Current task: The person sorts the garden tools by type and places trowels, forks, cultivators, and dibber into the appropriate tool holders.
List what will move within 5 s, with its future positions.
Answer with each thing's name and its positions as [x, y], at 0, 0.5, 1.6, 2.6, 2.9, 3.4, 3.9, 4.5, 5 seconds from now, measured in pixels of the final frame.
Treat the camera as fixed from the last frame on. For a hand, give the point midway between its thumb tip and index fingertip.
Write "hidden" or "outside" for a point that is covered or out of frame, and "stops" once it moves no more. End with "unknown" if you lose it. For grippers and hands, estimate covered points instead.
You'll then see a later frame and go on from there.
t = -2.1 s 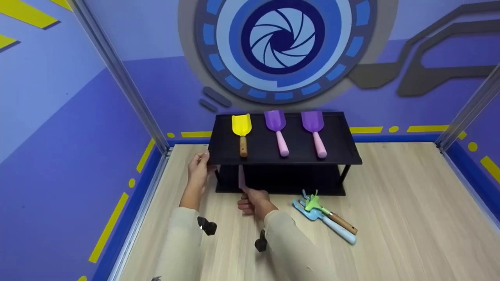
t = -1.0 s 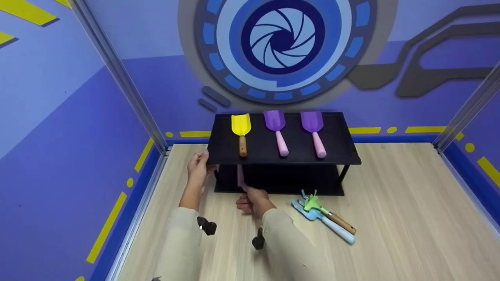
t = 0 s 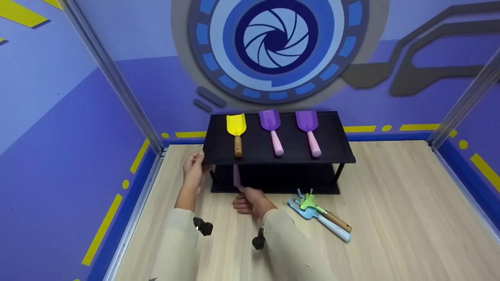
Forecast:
right hand: [241, 194] [241, 195] [287, 185] [342, 206] [338, 212] [337, 220] [336, 225] [336, 221] [336, 218]

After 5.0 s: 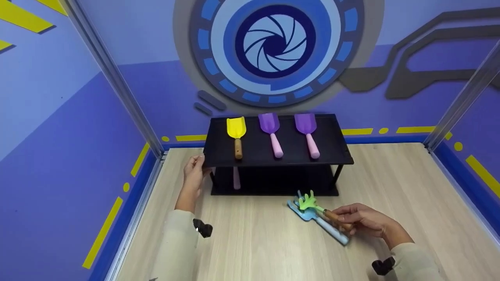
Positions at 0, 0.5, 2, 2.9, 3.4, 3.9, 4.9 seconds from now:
green hand rake with wooden handle: [325, 212] [319, 201] [276, 190] [275, 187] [276, 185] [278, 185] [276, 181]
right hand: [335, 220] [324, 210] [277, 198] [278, 197] [276, 197] [279, 198] [276, 195]

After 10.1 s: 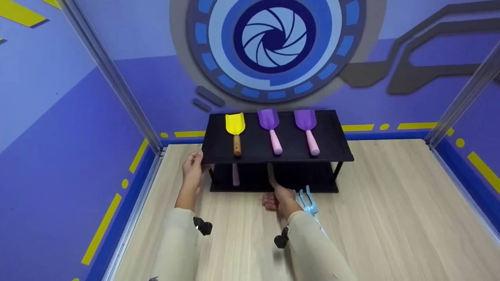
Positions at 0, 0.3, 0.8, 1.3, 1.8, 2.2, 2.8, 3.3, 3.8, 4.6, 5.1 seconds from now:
right hand: [272, 189] [272, 189] [270, 190] [277, 190] [304, 192] [319, 204] [324, 226] [321, 234] [321, 232] [319, 226] [321, 218]

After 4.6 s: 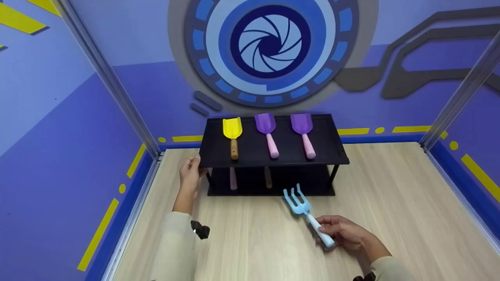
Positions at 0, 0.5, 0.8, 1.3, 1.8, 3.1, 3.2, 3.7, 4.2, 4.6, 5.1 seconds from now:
light blue garden fork: [309, 216] [309, 208] [309, 205] [308, 204] [310, 204] [305, 199] [305, 198] [302, 193] [302, 189] [300, 186] [299, 185]
right hand: [317, 229] [318, 221] [318, 219] [318, 218] [319, 217] [316, 212] [316, 212] [312, 209] [312, 208] [311, 206] [311, 203]

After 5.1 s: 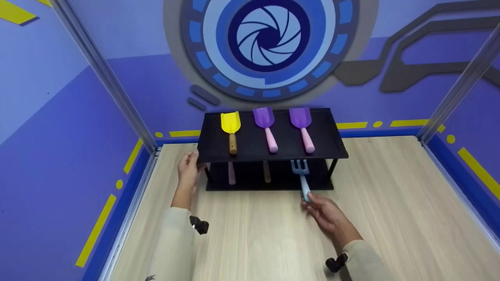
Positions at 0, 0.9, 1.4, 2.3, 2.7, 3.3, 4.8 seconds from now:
light blue garden fork: [303, 179] [302, 172] [302, 169] stops
right hand: [309, 197] [308, 189] [308, 186] [306, 185] stops

